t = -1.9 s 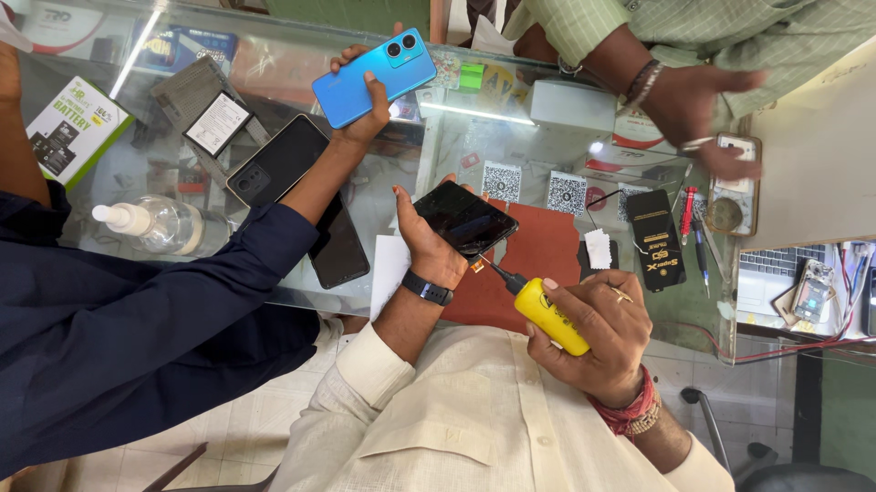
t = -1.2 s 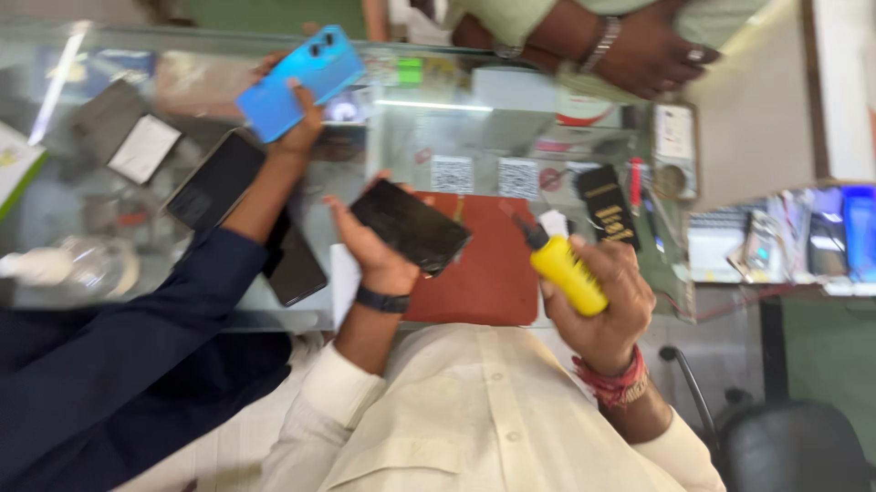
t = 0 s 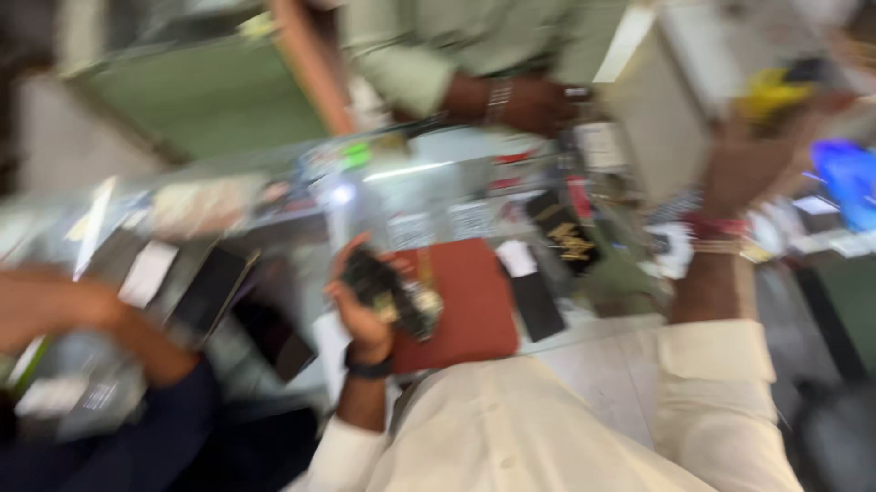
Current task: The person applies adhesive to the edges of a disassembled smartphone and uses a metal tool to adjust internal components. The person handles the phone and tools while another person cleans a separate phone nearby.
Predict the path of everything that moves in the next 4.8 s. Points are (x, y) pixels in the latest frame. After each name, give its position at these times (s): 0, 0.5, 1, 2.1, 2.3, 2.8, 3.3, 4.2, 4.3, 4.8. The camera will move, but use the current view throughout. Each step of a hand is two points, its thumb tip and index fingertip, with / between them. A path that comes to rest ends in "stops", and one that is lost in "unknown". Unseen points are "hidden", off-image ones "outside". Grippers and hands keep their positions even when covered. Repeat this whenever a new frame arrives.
disassembled black smartphone: (390, 291) (388, 298) (388, 276) (416, 295) (422, 265) (416, 284) (422, 290) (416, 278) stops
left hand: (326, 291)/(361, 239) (316, 292)/(381, 241) (307, 259)/(366, 227) (348, 281)/(407, 231) (393, 260)/(378, 224) (407, 303)/(388, 250) (406, 307)/(394, 249) (422, 283)/(383, 244) stops

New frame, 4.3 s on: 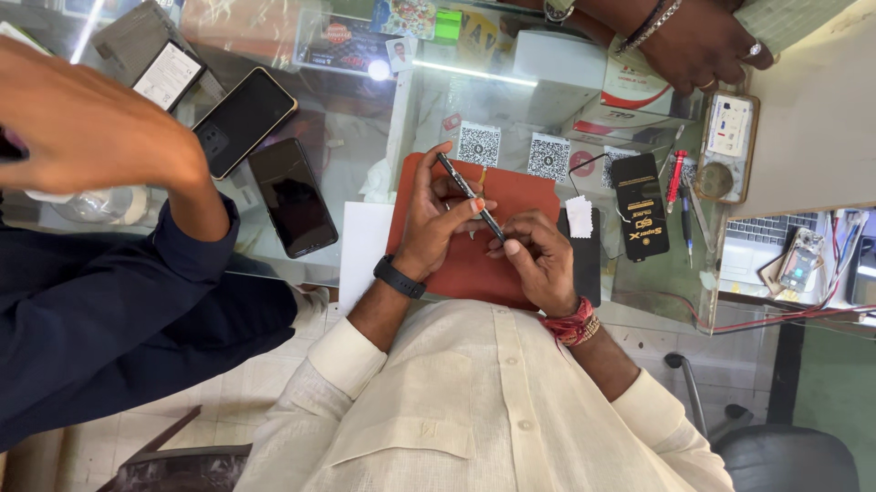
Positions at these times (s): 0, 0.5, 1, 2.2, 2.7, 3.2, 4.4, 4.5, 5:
left hand: (476, 203)/(447, 145) (480, 202)/(452, 147) (482, 201)/(452, 147) (481, 202)/(454, 148) (484, 202)/(456, 146) (482, 202)/(455, 146) (476, 193)/(439, 130) (478, 192)/(439, 129) (488, 209)/(437, 122)

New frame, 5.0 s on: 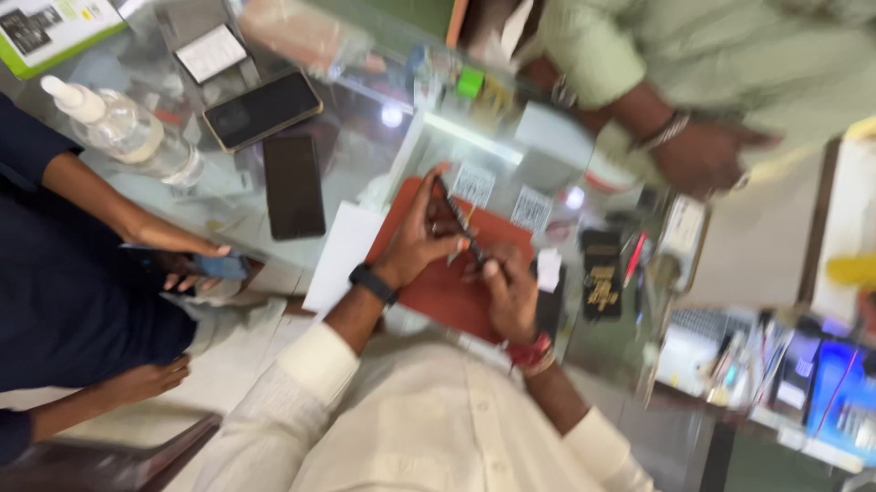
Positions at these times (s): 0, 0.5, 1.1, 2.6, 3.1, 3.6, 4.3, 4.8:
disassembled black smartphone: (460, 219) (455, 224) (452, 224) (449, 216) (439, 219) (411, 220) stops
left hand: (466, 241)/(440, 156) (463, 251)/(438, 157) (464, 248)/(429, 160) (469, 254)/(426, 175) (453, 240)/(409, 167) (416, 255)/(382, 168) stops
right hand: (486, 262)/(476, 252) (483, 269)/(475, 260) (481, 269)/(475, 260) (480, 266)/(474, 256) (488, 269)/(491, 246) (537, 309)/(542, 314) (603, 306)/(631, 307) (645, 307)/(645, 305)

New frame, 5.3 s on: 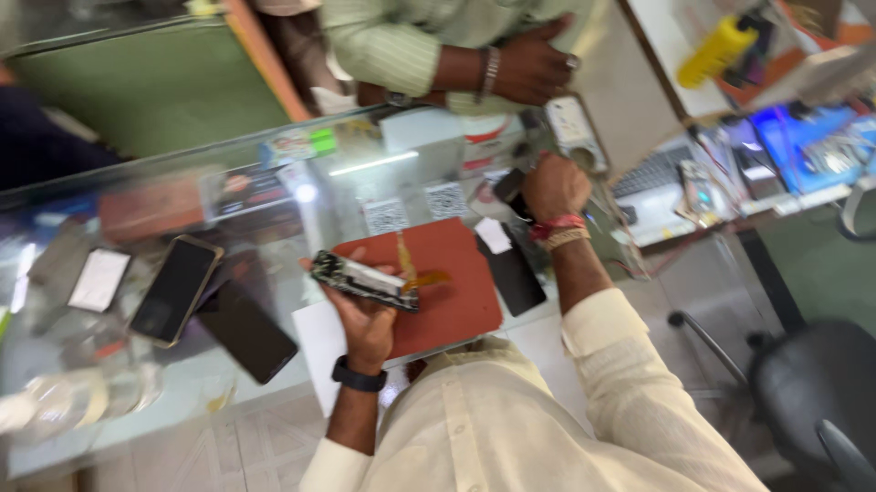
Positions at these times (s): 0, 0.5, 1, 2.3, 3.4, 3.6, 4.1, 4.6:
thin metal pry tool: (543, 161) (507, 133) (499, 186) (444, 281) (452, 293) (454, 295) (457, 280) (459, 288)
black Super X screen protector card: (513, 190) (497, 198) (510, 217) stops
left hand: (400, 299)/(312, 259) (396, 299)/(312, 255) (400, 307)/(315, 261) (349, 294)/(334, 250) (312, 291)/(331, 247) (311, 290)/(330, 245) (312, 278)/(327, 237) (315, 298)/(313, 255)
right hand: (536, 167)/(542, 169) (505, 144)/(526, 139) (475, 198)/(475, 194) (429, 287)/(432, 283) (421, 303)/(423, 297) (420, 303)/(422, 299) (422, 292)/(426, 287) (430, 295)/(435, 291)

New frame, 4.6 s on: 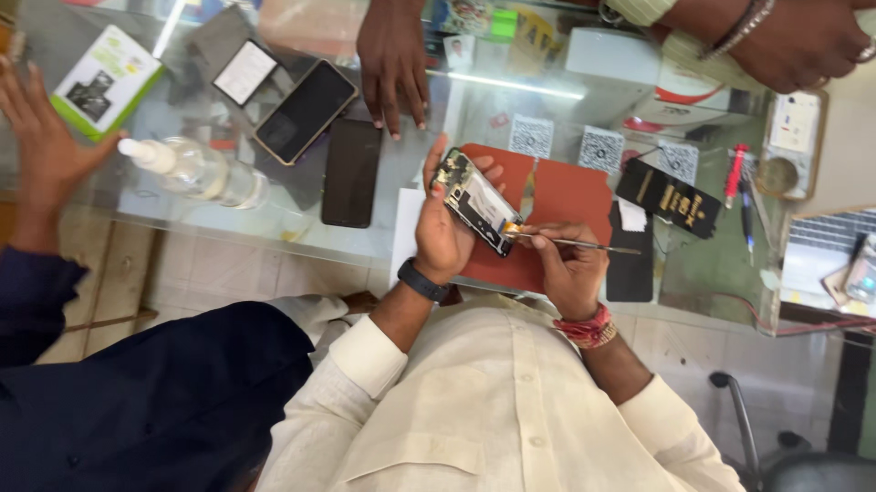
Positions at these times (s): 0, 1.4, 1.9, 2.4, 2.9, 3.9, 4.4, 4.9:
disassembled black smartphone: (476, 202) (549, 227) (533, 236) (527, 232) (532, 235) stops
thin metal pry tool: (575, 243) (577, 159) (534, 186) (565, 242) (547, 254) (540, 266) stops
left hand: (437, 183)/(447, 139) (481, 248)/(470, 190) (485, 252)/(503, 182) (486, 257)/(499, 199) (486, 255)/(504, 198) (482, 259)/(497, 198) stops
right hand: (538, 236)/(546, 234) (555, 186)/(578, 174) (505, 203)/(531, 189) (552, 232)/(541, 216) (529, 243)/(535, 240) (513, 245)/(531, 254) (513, 243)/(523, 253) (512, 244)/(523, 256)

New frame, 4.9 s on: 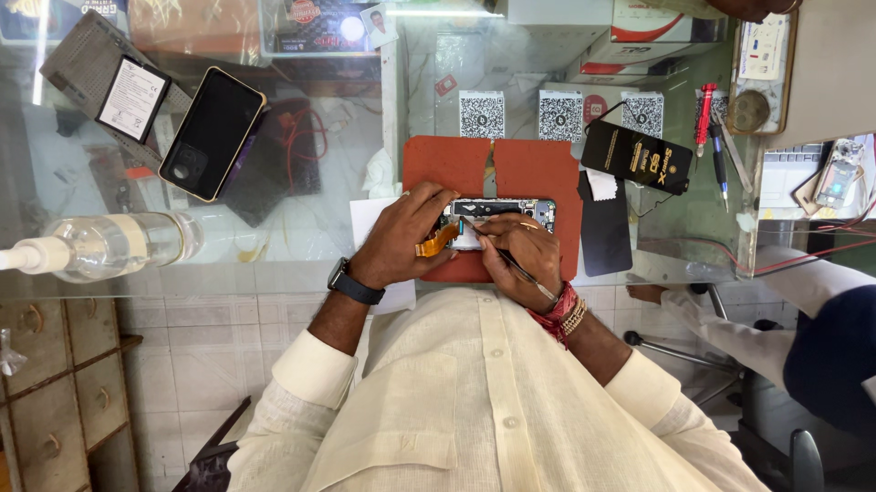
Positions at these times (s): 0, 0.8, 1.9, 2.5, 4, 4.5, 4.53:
disassembled black smartphone: (498, 224) (498, 223) (500, 218) (497, 215) (498, 187) (481, 157) (470, 155)
thin metal pry tool: (511, 262) (511, 261) (490, 277) (485, 281) (555, 162) (498, 161) (492, 163)
left hand: (454, 256)/(457, 192) (455, 254)/(459, 192) (457, 253)/(454, 194) (457, 249)/(450, 190) (453, 226)/(483, 215) (500, 215)/(456, 123) (501, 208)/(461, 122)
right hand: (481, 237)/(496, 248) (481, 237)/(496, 248) (471, 245)/(483, 260) (461, 249)/(475, 256) (524, 178)/(515, 190) (501, 174)/(502, 158) (496, 177)/(496, 156)

